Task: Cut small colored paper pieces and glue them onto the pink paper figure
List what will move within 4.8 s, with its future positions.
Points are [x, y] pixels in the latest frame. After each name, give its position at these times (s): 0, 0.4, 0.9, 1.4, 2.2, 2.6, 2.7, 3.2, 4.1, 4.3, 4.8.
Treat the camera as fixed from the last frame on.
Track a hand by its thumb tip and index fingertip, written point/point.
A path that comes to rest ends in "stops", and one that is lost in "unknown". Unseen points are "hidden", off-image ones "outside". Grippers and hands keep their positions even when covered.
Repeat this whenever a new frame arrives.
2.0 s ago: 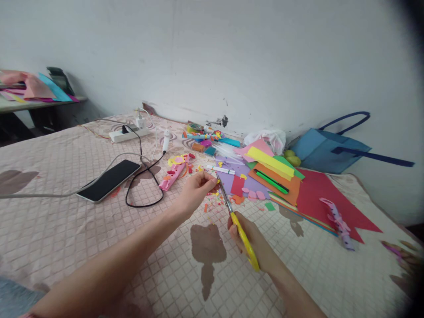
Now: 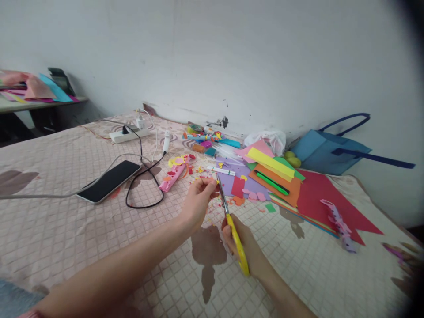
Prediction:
scissors with yellow and red handles: [229, 220] [228, 219] [227, 220] [230, 220] [232, 220] [232, 220] [232, 220] [236, 217] [265, 206] stops
small yellow paper piece: [217, 181] [218, 181] [217, 182] [218, 182] [219, 182] [219, 182] [220, 182] [221, 185] [237, 212] [236, 211] [231, 205]
left hand: [218, 181]/[217, 186] [217, 181]/[217, 187] [217, 180]/[216, 187] [217, 181]/[217, 186] [220, 180]/[217, 185] [219, 180]/[216, 185] [219, 180]/[216, 185] [222, 184]/[218, 189] [241, 210]/[235, 214] [238, 207]/[233, 212] [233, 204]/[227, 207]
right hand: [221, 225]/[226, 232] [220, 225]/[224, 231] [219, 223]/[224, 233] [220, 225]/[228, 234] [222, 229]/[228, 234] [223, 229]/[228, 235] [223, 227]/[228, 236] [232, 221]/[227, 228] [240, 210]/[244, 210] [241, 210]/[245, 211] [261, 212]/[268, 209]

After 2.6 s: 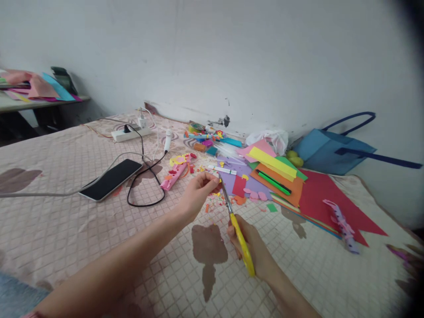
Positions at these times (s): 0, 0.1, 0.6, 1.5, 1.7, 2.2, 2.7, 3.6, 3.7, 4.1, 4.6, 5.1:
scissors with yellow and red handles: [233, 219] [233, 219] [237, 216] [266, 205] [265, 205] [265, 206] [272, 206] [283, 212] stops
small yellow paper piece: [221, 181] [221, 181] [222, 184] [238, 211] [237, 210] [232, 204] [233, 204] [235, 217] [236, 219] [236, 221] stops
left hand: [220, 179]/[218, 183] [221, 179]/[217, 184] [223, 183]/[219, 188] [242, 209]/[236, 213] [239, 206]/[234, 211] [234, 203]/[228, 206] [234, 202]/[228, 206] [237, 215]/[234, 219] [237, 216]/[234, 220] [234, 218]/[234, 222] stops
right hand: [224, 228]/[229, 234] [224, 226]/[229, 235] [233, 220]/[228, 227] [241, 209]/[245, 210] [243, 209]/[246, 210] [263, 211]/[270, 208] [266, 207]/[272, 207] [240, 217]/[238, 221] [240, 217]/[239, 221] [239, 221]/[240, 225] [238, 222]/[239, 227] [237, 224]/[238, 229]

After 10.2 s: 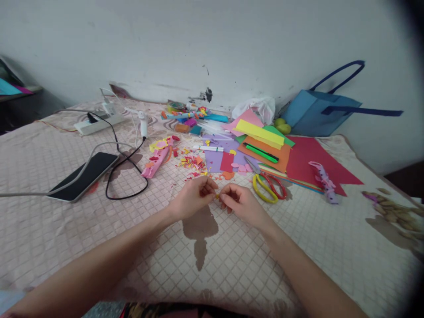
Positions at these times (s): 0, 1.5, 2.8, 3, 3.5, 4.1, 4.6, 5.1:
small yellow paper piece: [217, 196] [209, 197] [211, 206] [211, 206] [211, 206] [211, 207] stops
left hand: [214, 197]/[217, 191] [207, 187]/[205, 189] [216, 202]/[211, 209] [215, 202]/[211, 207] [214, 202]/[210, 206] [212, 206]/[210, 210] [210, 207]/[213, 209] [211, 206]/[214, 209]
right hand: [221, 198]/[221, 200] [212, 196]/[214, 198] [213, 206]/[216, 209] [213, 203]/[216, 208] [213, 204]/[215, 207] [214, 208]/[216, 204] [217, 210]/[214, 205] [219, 208]/[216, 211]

